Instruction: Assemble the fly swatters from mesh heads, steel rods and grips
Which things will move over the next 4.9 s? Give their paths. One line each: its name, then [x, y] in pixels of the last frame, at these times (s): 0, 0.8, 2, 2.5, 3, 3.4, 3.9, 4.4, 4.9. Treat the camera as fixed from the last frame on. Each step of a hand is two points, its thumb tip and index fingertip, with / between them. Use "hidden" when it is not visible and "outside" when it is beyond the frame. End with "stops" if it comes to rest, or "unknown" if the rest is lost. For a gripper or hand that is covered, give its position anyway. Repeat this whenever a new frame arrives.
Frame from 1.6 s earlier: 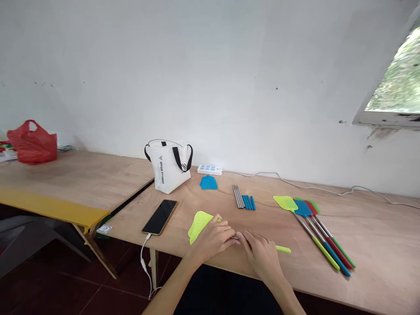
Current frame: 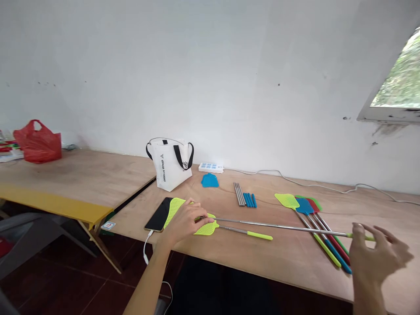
yellow telescopic fly swatter: [262, 225] [261, 222] [237, 229] [234, 228] [244, 219] [246, 221] [233, 228] [234, 228] [228, 220]
left hand: [215, 220]/[209, 223] [214, 216]/[208, 221] [237, 228]/[227, 235] [235, 228]/[224, 233] [217, 215]/[212, 218] [220, 215]/[220, 222] [232, 224]/[230, 230] [235, 228]/[232, 232] [222, 229]/[222, 231]
right hand: [360, 227]/[355, 223] [321, 218]/[330, 237] [241, 231]/[241, 255] [247, 232]/[245, 232] [280, 225]/[279, 225] [283, 230]/[280, 229] [250, 230]/[248, 233] [251, 232]/[248, 232] [247, 233]/[246, 234]

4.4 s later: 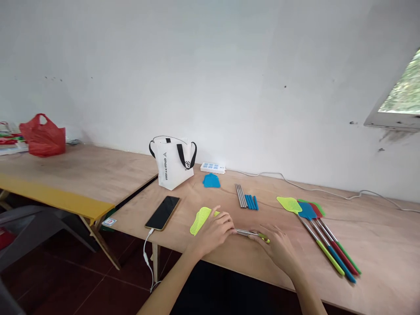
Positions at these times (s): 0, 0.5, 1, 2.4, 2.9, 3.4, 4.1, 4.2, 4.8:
yellow telescopic fly swatter: [235, 230] [229, 222] [228, 219] [229, 217] [229, 217] [229, 217] [229, 217] [229, 217] [230, 225]
yellow telescopic fly swatter: [236, 234] [230, 231] [229, 225] [228, 225] [229, 225] [229, 225] [229, 225] [229, 225] [229, 228]
left hand: [236, 230]/[233, 234] [222, 231]/[222, 232] [220, 222]/[224, 222] [206, 212]/[208, 211] [207, 212]/[209, 208] [208, 213]/[209, 208] [208, 214]/[208, 212] stops
right hand: [252, 234]/[249, 235] [248, 235]/[246, 236] [252, 230]/[247, 228] [254, 232]/[252, 226] [255, 231]/[254, 221] [255, 231]/[254, 221] [255, 231]/[255, 225] [255, 231]/[254, 226] [248, 235]/[247, 238]

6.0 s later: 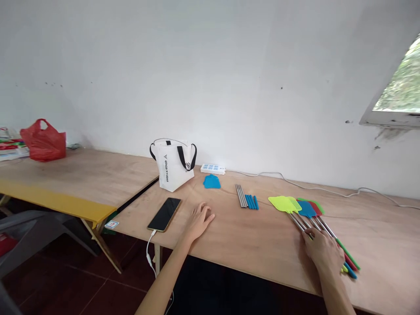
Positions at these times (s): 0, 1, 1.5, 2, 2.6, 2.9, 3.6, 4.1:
yellow telescopic fly swatter: [299, 220] [303, 220] [314, 223] stops
yellow telescopic fly swatter: [295, 223] [300, 222] [311, 224] stops
left hand: [213, 215]/[211, 212] [212, 216]/[212, 213] [213, 216]/[212, 212] [213, 216]/[213, 213] [218, 200]/[215, 193] [220, 189]/[210, 176] [220, 183]/[217, 179] [218, 189]/[216, 184]
right hand: [306, 232]/[304, 232] [311, 233]/[312, 228] [320, 235]/[326, 233] [256, 234]/[253, 221] [254, 238]/[251, 224] [252, 237]/[250, 224] [246, 228]/[243, 217] [247, 229]/[244, 217]

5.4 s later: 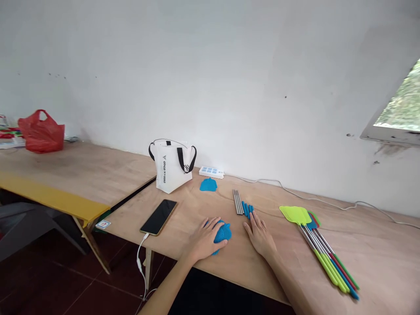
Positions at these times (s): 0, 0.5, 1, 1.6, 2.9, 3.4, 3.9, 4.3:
blue mesh head: [222, 233] [213, 225] [196, 219] stops
blue mesh head: [215, 240] [204, 233] [185, 227] stops
steel rod: [236, 202] [236, 202] [236, 202] [236, 202] [238, 244] [231, 241] stops
steel rod: [238, 202] [238, 202] [238, 202] [238, 202] [235, 237] stops
blue grip: [250, 212] [256, 237] [255, 230] [257, 231] [257, 231] [258, 231] [256, 233] [263, 240]
blue grip: [253, 211] [259, 235] [258, 229] [260, 230] [260, 230] [261, 232] [260, 231] [268, 235]
left hand: [227, 243]/[226, 226] [215, 233]/[217, 218] [229, 224]/[235, 209] [238, 221]/[244, 211] [245, 250]/[247, 251] [236, 244]/[244, 239] [231, 239]/[235, 237] [230, 239]/[236, 239]
right hand: [245, 226]/[247, 215] [255, 265]/[249, 246] [253, 247]/[251, 237] [253, 247]/[250, 236] [261, 246]/[255, 236] [257, 246]/[254, 234] [252, 248]/[250, 238] [266, 245]/[260, 240]

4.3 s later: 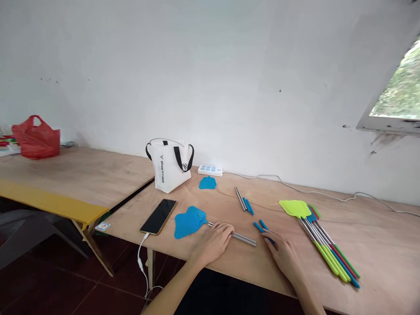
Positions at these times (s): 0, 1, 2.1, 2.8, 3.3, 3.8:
blue grip: [264, 234] [264, 239] [267, 240] [251, 245] [251, 238] [251, 238]
left hand: [231, 235]/[237, 235] [229, 233]/[231, 235] [229, 232]/[231, 234] [236, 240]/[236, 239] [235, 235]/[229, 235] [231, 231]/[228, 234]
right hand: [267, 239]/[261, 235] [265, 240]/[260, 239] [267, 241]/[263, 237] [254, 245]/[249, 244] [269, 237]/[266, 231] [274, 236]/[266, 231]

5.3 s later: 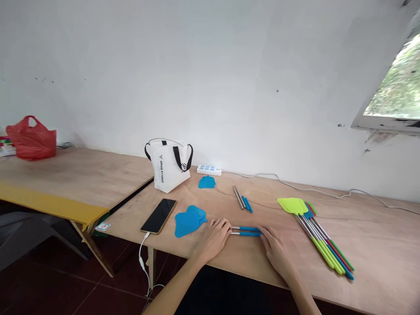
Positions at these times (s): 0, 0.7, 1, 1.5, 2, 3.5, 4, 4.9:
blue mesh head: [196, 215] [196, 215] [196, 215] [196, 215] [195, 215] [214, 213] [214, 215] [220, 224]
steel rod: [230, 233] [230, 233] [230, 233] [230, 233] [230, 233] [241, 224] [242, 224] [248, 239]
blue grip: [250, 234] [250, 234] [250, 234] [250, 234] [250, 234] [271, 246] [273, 248] [286, 258]
left hand: [231, 230]/[231, 234] [226, 233]/[234, 230] [227, 233]/[234, 231] [227, 232]/[234, 231] [219, 229]/[224, 220] [210, 202]/[208, 205] [211, 203]/[208, 205] [222, 212]/[217, 217]
right hand: [264, 237]/[255, 227] [261, 237]/[254, 227] [262, 237]/[254, 227] [261, 236]/[256, 226] [260, 237]/[255, 225] [251, 235]/[241, 222] [255, 241]/[242, 221] [245, 238]/[241, 239]

